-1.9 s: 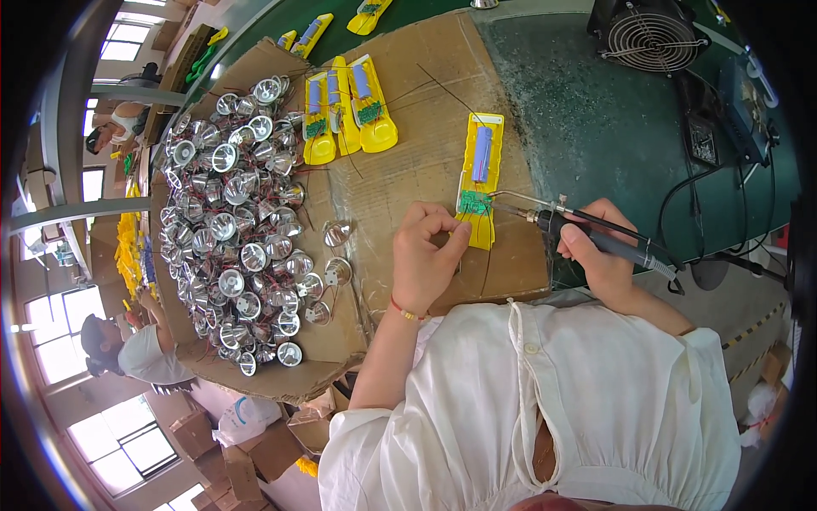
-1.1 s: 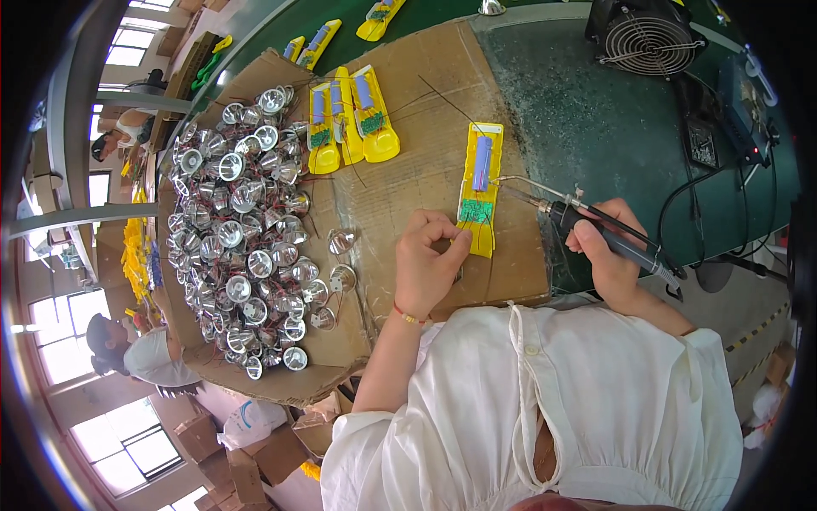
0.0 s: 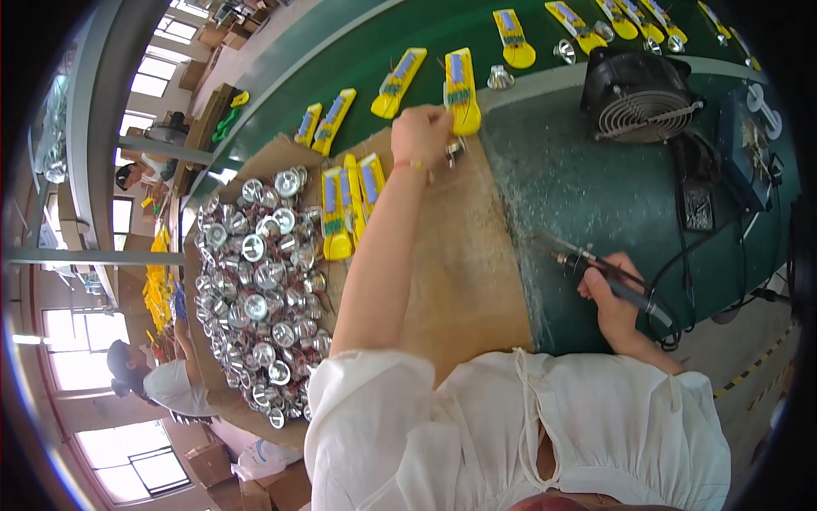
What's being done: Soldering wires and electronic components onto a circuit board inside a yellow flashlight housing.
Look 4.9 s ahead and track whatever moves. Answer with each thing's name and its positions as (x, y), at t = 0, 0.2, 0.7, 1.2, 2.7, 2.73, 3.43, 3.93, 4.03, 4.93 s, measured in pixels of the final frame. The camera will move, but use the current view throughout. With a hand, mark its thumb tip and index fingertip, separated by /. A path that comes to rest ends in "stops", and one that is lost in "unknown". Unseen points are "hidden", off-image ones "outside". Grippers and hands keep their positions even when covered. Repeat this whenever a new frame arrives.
soldering iron with solder feeder: (600, 276) (602, 278) (611, 268) (605, 274) (550, 317) (551, 317) (551, 306) (553, 313) (554, 314) (545, 304)
yellow flashlight housing with circuit board: (461, 92) (476, 49) stops
yellow flashlight housing with circuit board: (398, 82) (415, 72) (459, 183) (466, 252) stops
silver reflector cup with wires: (454, 151) (461, 85) stops
left hand: (455, 115)/(449, 113) (423, 74)/(395, 47) (462, 222)/(455, 176) (373, 300)/(351, 310) (440, 307)/(437, 297) (440, 303)/(437, 293) (457, 293)/(455, 295) (460, 292)/(456, 293) (460, 292)/(455, 293) (454, 289)/(450, 292)
right hand: (590, 269)/(595, 268) (585, 273)/(590, 271) (597, 256)/(596, 256) (597, 261)/(596, 265) (536, 318)/(544, 306) (534, 318)/(542, 306) (531, 304)/(540, 297) (534, 310)/(545, 304) (535, 309)/(547, 301) (524, 300)/(531, 294)

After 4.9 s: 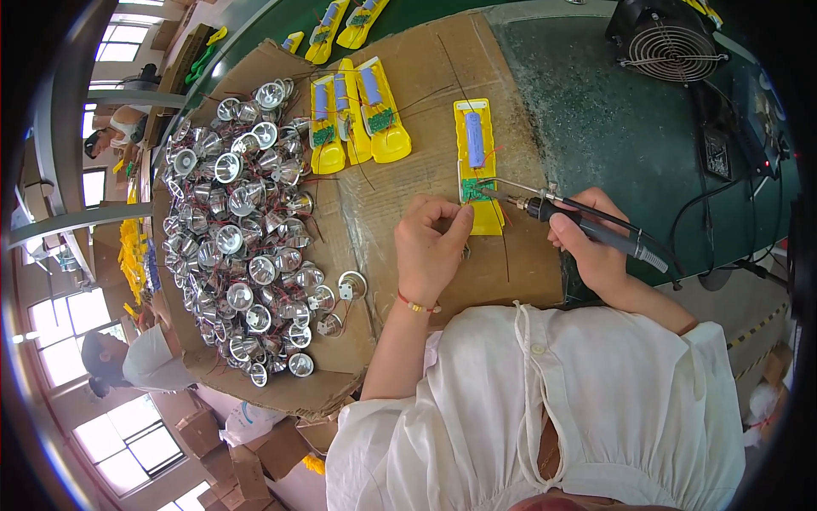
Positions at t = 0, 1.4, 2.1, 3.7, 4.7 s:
soldering iron with solder feeder: (577, 222) (632, 205) (645, 204) (582, 255) hidden
yellow flashlight housing with circuit board: (350, 111) (354, 92) (472, 195) stops
left hand: (466, 207)/(460, 212) (402, 104)/(368, 127) (455, 266)/(431, 278) (465, 242)/(460, 245) (464, 239)/(459, 245)
right hand: (554, 217)/(560, 211) (614, 191)/(616, 192) (629, 188)/(626, 187) (557, 254)/(566, 245) unknown

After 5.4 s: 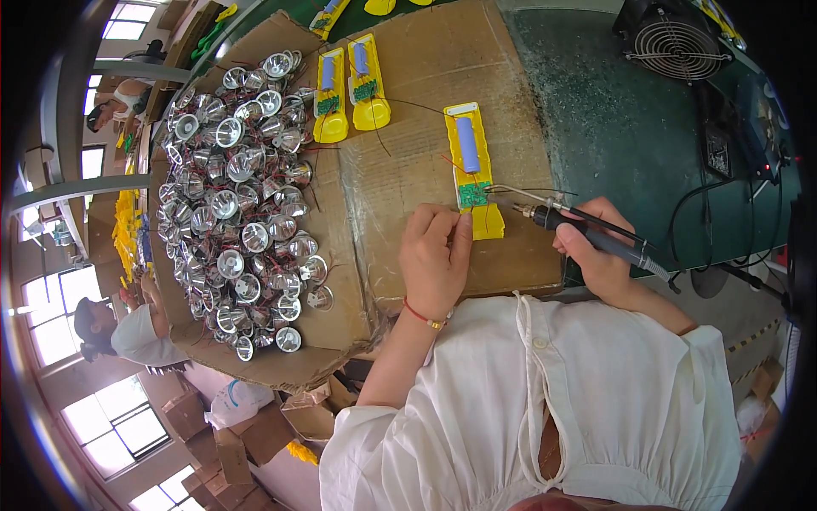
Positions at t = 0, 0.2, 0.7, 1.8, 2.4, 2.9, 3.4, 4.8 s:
soldering iron with solder feeder: (585, 231) (587, 230) (588, 228) (574, 224) (584, 230) (598, 227) (638, 207) (640, 178)
yellow flashlight housing with circuit board: (472, 171) (472, 171) (472, 171) (472, 171) (472, 171) (472, 171) outside outside
silver reflector cup with wires: hidden hidden hidden hidden hidden hidden (496, 38) outside
left hand: (465, 218)/(460, 224) (465, 218)/(459, 225) (468, 217)/(460, 223) (470, 208)/(463, 221) (470, 205)/(464, 222) (462, 212)/(456, 214) (483, 14)/(477, 22) (316, 153)/(289, 155)
right hand: (561, 227)/(566, 219) (567, 226)/(573, 218) (569, 224)/(574, 217) (550, 219)/(558, 215) (559, 230)/(569, 217) (572, 227)/(580, 218) (610, 191)/(616, 187) (620, 162)/(623, 166)

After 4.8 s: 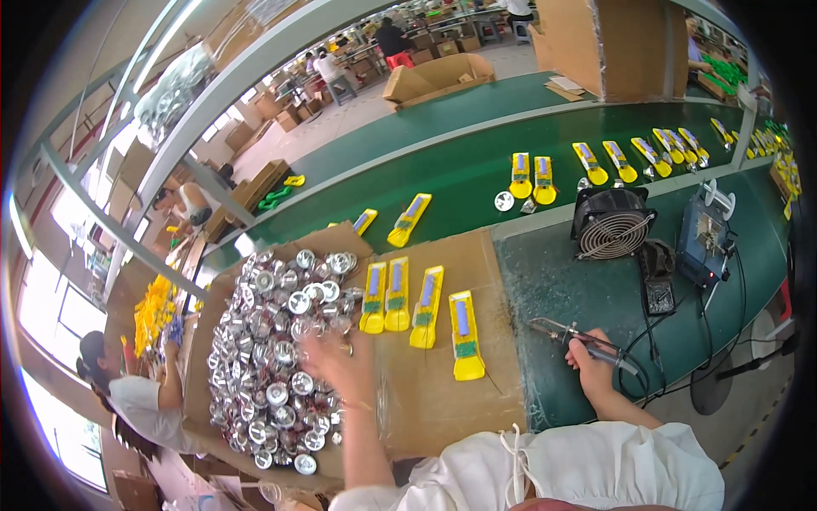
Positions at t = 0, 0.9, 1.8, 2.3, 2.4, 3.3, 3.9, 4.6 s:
soldering iron with solder feeder: (590, 345) (597, 339) (601, 345) (598, 344) (597, 343) (551, 383) (536, 381) (569, 356)
yellow flashlight housing with circuit board: (466, 335) (462, 331) (471, 351) stops
silver reflector cup with wires: hidden (396, 360) (406, 358) (384, 354) (379, 347) (412, 351) stops
left hand: (359, 336)/(340, 332) (458, 369)/(448, 368) (392, 358)/(389, 351) (360, 350)/(361, 348) (355, 348)/(355, 345) (457, 379)/(455, 380) (462, 375)/(459, 377) (470, 367)/(465, 373)

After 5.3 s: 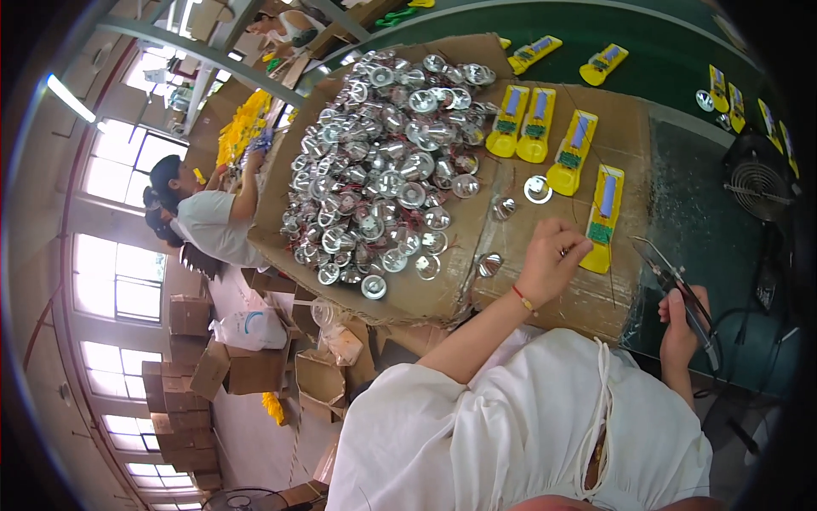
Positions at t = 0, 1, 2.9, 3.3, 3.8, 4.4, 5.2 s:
soldering iron with solder feeder: (683, 300) (654, 291) (697, 298) (689, 307) (654, 300) (648, 294) (655, 301)
silver reflector cup with wires: (537, 189) (537, 189) (537, 189) (544, 222) (551, 275) hidden hidden
left hand: (586, 246)/(582, 242) (587, 244)/(579, 246) (527, 197)/(522, 168) (559, 201)/(558, 195) (568, 245)/(566, 241) (576, 244)/(569, 247) (576, 247)/(571, 245)
right hand: (674, 287)/(675, 285) (640, 279)/(645, 280) (689, 279)/(692, 278) (676, 288)/(680, 288) (639, 288)/(647, 288) (633, 280)/(640, 282) (643, 289)/(648, 287)

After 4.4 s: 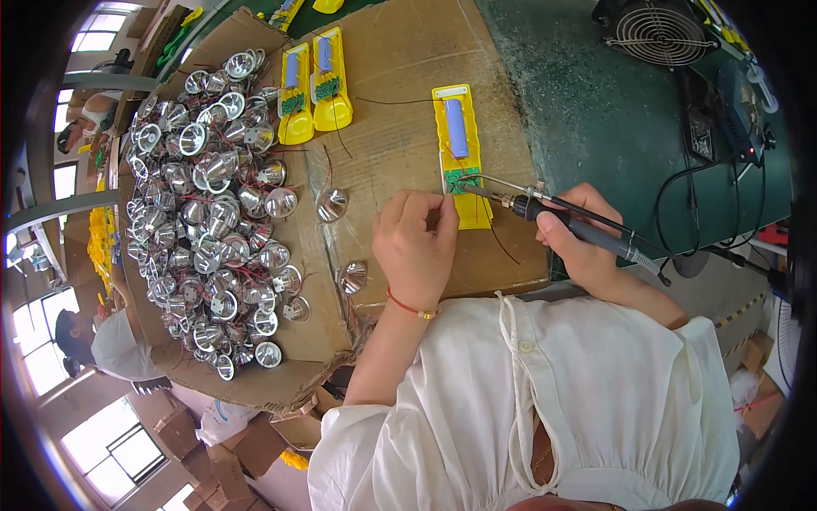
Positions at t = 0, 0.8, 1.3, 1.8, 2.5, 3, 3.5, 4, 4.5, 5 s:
soldering iron with solder feeder: (568, 221) (581, 226) (573, 229) (586, 224) (582, 221) (632, 187) (629, 190) (632, 169) (630, 164) (631, 171)
yellow flashlight housing with circuit board: (461, 157) (461, 157) (461, 157) (461, 157) (461, 157) (456, 92) outside stops
yellow flashlight housing with circuit board: outside outside outside outside outside outside outside (465, 117) (466, 139) (466, 139)
silver reflector cup with wires: hidden hidden hidden hidden hidden (458, 171) outside stops
silver reflector cup with wires: (352, 276) (352, 276) (352, 276) (352, 276) (352, 276) hidden hidden hidden (383, 234) (373, 213)
left hand: (447, 199)/(439, 207) (448, 204)/(440, 204) (451, 203)/(445, 205) (452, 201)/(445, 205) (448, 203)/(442, 204) (429, 137)/(425, 143) outside (489, 176)/(454, 119) (392, 229)/(367, 207) (391, 248)/(366, 224)
right hand: (541, 213)/(551, 209) (559, 220)/(564, 211) (551, 224)/(560, 218) (563, 218)/(570, 209) (560, 216)/(567, 209) (607, 172)/(611, 172) (599, 175)/(608, 172) (613, 157)/(613, 155) (620, 155)/(616, 158) (621, 164)/(617, 167)

